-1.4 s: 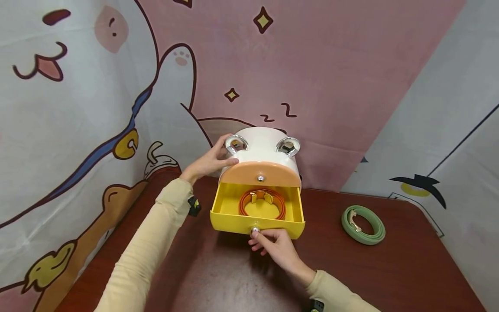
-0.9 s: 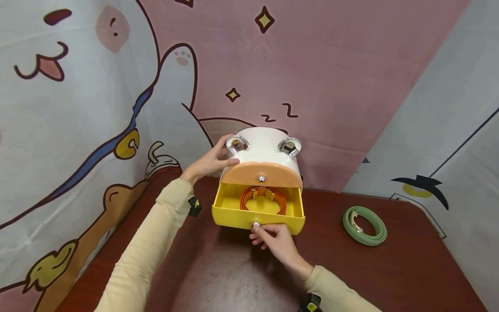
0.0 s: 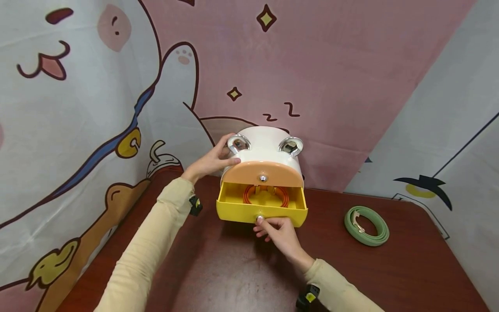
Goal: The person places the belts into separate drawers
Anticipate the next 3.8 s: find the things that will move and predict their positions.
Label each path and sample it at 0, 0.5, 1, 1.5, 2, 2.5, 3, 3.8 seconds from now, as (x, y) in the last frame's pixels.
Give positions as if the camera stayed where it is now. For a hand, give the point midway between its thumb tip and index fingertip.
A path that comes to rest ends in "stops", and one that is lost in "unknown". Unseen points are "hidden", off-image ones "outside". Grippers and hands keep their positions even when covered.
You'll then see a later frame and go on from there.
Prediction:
yellow drawer: (262, 205) (263, 203) (263, 201) (262, 199) (263, 196) stops
right hand: (261, 223) (263, 217) (263, 213) (263, 208) (263, 203) (263, 200) (263, 200) (266, 213)

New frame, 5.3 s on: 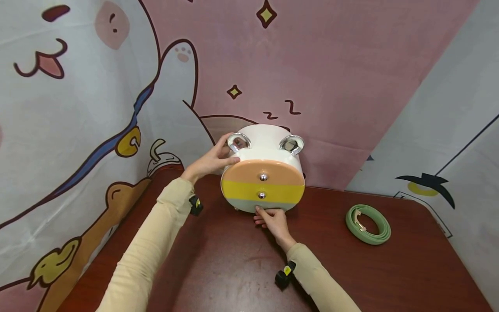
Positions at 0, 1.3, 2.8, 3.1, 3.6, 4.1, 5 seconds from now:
pale green drawer: (260, 206) (260, 211) (260, 221) (260, 222) (260, 225) stops
right hand: (261, 211) (261, 222) (260, 242) (260, 247) (261, 255) (261, 261) (273, 265)

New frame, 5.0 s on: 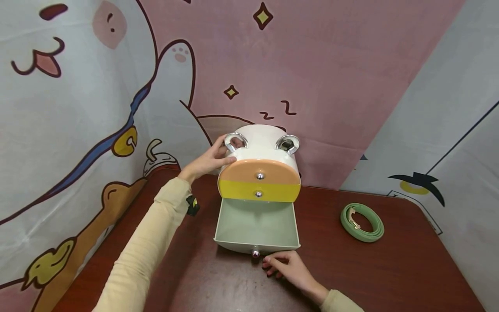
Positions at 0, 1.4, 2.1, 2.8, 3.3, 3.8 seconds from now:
right hand: (270, 263) (324, 244) (361, 222) (382, 215) stops

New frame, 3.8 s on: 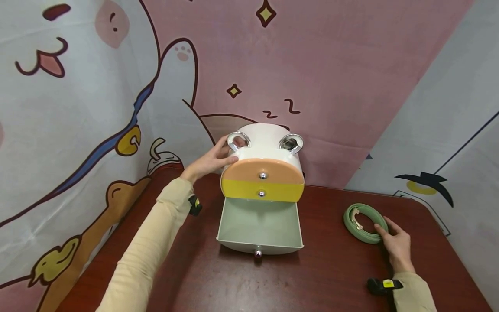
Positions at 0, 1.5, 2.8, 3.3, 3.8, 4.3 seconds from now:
coiled green belt: (366, 223) (346, 228) (323, 226) (315, 223) (303, 222) (289, 221)
right hand: (388, 220) (369, 222) (345, 216) (337, 211) (323, 211) (309, 210)

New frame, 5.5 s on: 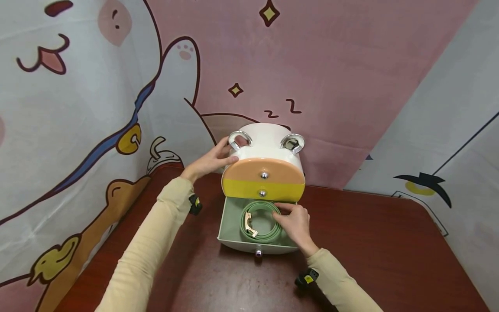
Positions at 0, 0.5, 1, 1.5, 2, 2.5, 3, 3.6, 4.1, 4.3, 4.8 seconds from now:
pale green drawer: (260, 226) (260, 226) (260, 226) (260, 226) (260, 226) (261, 226) (261, 224) (262, 220) (262, 216) (262, 214) (262, 211)
right hand: (279, 209) (279, 210) (278, 222) (272, 239) (266, 261) (265, 263) (263, 257) (264, 247) (266, 236) (266, 234) (265, 225)

